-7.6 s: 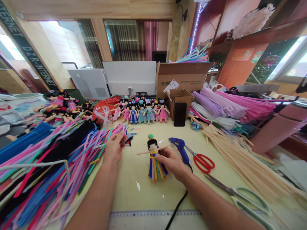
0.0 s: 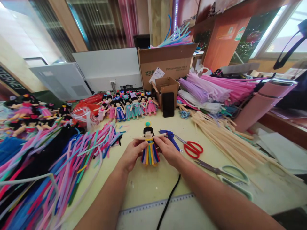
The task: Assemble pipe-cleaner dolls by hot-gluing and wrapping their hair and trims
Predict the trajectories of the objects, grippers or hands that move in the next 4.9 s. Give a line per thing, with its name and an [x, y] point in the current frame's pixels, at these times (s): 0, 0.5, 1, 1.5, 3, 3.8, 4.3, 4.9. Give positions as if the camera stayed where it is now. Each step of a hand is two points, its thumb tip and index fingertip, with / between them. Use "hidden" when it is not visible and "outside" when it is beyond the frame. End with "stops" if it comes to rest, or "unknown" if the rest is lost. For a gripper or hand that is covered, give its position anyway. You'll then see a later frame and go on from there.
pipe-cleaner doll with rainbow skirt: [150, 146] [143, 145] [142, 145] [141, 143] [133, 151] [137, 150] [144, 157] [136, 151]
left hand: [148, 142]/[149, 141] [144, 141]/[141, 140] [145, 144]/[145, 141] [143, 142]/[144, 140] [122, 141]/[149, 141] [128, 143]/[151, 140] [137, 147]/[159, 151] [127, 141]/[150, 142]
right hand: [152, 137]/[150, 142] [148, 143]/[147, 146] [145, 153]/[147, 147] [152, 142]/[152, 147] [152, 142]/[151, 149] [159, 137]/[160, 142] [158, 137]/[156, 140] [165, 132]/[165, 138]

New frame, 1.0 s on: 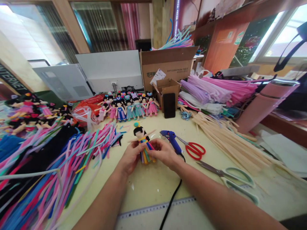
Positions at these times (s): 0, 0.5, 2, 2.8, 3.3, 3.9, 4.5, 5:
pipe-cleaner doll with rainbow skirt: [143, 144] [142, 143] [134, 151] [138, 150] [145, 157] [137, 151] [126, 144] [132, 145]
left hand: [147, 143]/[146, 141] [144, 142]/[145, 140] [123, 139]/[150, 141] [129, 142]/[152, 139] [138, 146]/[161, 150] [128, 140]/[152, 142] [117, 134]/[138, 134] [133, 140]/[141, 134]
right hand: [146, 153]/[148, 147] [153, 141]/[153, 147] [153, 142]/[153, 149] [161, 136]/[162, 141] [160, 136]/[158, 139] [167, 131]/[167, 138] [152, 144]/[158, 155] [149, 149]/[148, 155]

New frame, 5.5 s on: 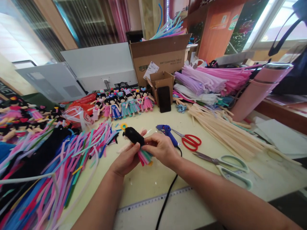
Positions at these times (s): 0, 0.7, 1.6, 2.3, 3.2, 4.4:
pipe-cleaner doll with rainbow skirt: [139, 144] [140, 142] [142, 142] [140, 141] [127, 137] [125, 138]
left hand: [140, 142]/[146, 132] [138, 137]/[146, 135] [142, 136]/[149, 133] [135, 134]/[145, 132] [121, 130]/[132, 129] [118, 131]/[129, 130]
right hand: [143, 147]/[143, 146] [144, 142]/[146, 142] [147, 142]/[149, 145] [148, 135]/[149, 139] [152, 135]/[152, 137] [161, 143]/[159, 144]

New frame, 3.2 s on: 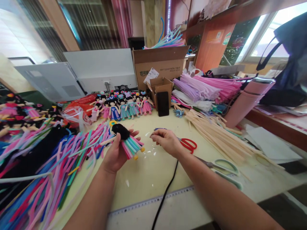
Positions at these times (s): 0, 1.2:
right hand: [151, 138]/[151, 139] [159, 145]/[157, 147]

